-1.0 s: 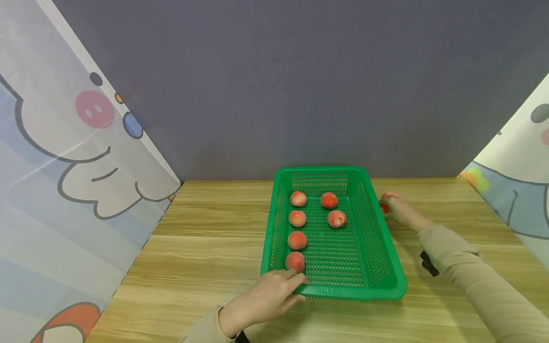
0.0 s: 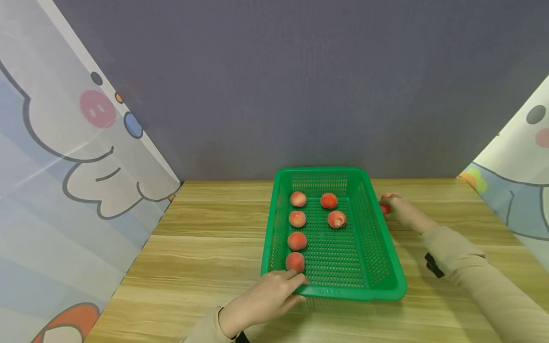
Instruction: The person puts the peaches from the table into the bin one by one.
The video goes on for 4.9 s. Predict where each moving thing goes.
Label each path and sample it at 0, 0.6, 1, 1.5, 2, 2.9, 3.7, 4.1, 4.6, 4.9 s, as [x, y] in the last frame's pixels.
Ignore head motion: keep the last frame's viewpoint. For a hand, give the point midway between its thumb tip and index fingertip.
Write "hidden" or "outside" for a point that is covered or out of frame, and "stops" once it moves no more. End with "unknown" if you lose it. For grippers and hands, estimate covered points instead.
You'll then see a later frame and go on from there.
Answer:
red peach: [385, 209] [387, 204] [391, 200] [392, 192] [389, 185] [368, 182] [345, 194] [330, 206] [324, 219] [324, 222]
right hand: [385, 215] [391, 207] [394, 202] [396, 194] [392, 187] [370, 187] [346, 201] [335, 212] [328, 231] [324, 230]

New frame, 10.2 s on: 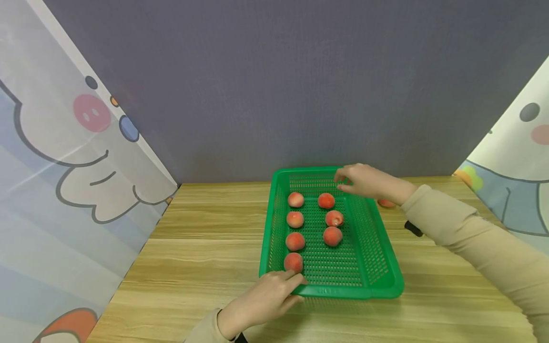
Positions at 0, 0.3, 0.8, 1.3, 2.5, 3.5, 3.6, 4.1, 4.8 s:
orange-pink peach: [387, 202] [387, 202] [387, 202] [387, 202] [386, 199] [385, 199] [385, 199] [385, 198] [388, 191]
right hand: [340, 188] [356, 178] [375, 177] [382, 182] [388, 196] [386, 200] [386, 200] [386, 200] [390, 192]

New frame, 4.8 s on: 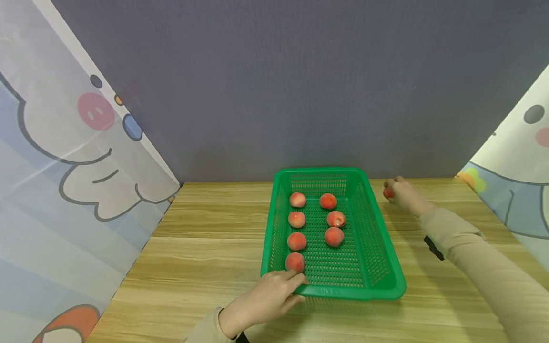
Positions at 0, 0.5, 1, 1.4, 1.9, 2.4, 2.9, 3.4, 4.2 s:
orange-pink peach: [390, 191] [395, 184] [393, 178] [385, 175] [377, 176] [367, 179] [355, 189] [348, 197] [336, 220]
right hand: [392, 193] [398, 187] [396, 181] [388, 178] [378, 179] [368, 186] [357, 197] [351, 207] [339, 230]

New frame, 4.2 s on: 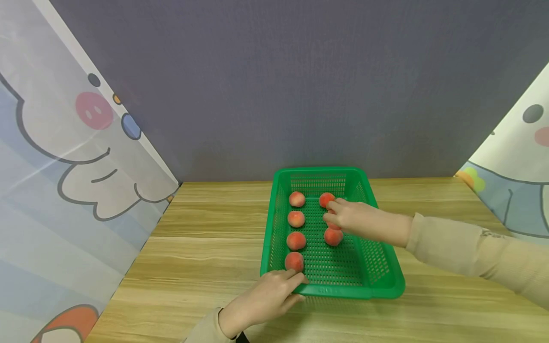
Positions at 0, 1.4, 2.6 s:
orange-pink peach: [335, 220] [332, 260] [335, 269]
right hand: [338, 230] [329, 268] [338, 277]

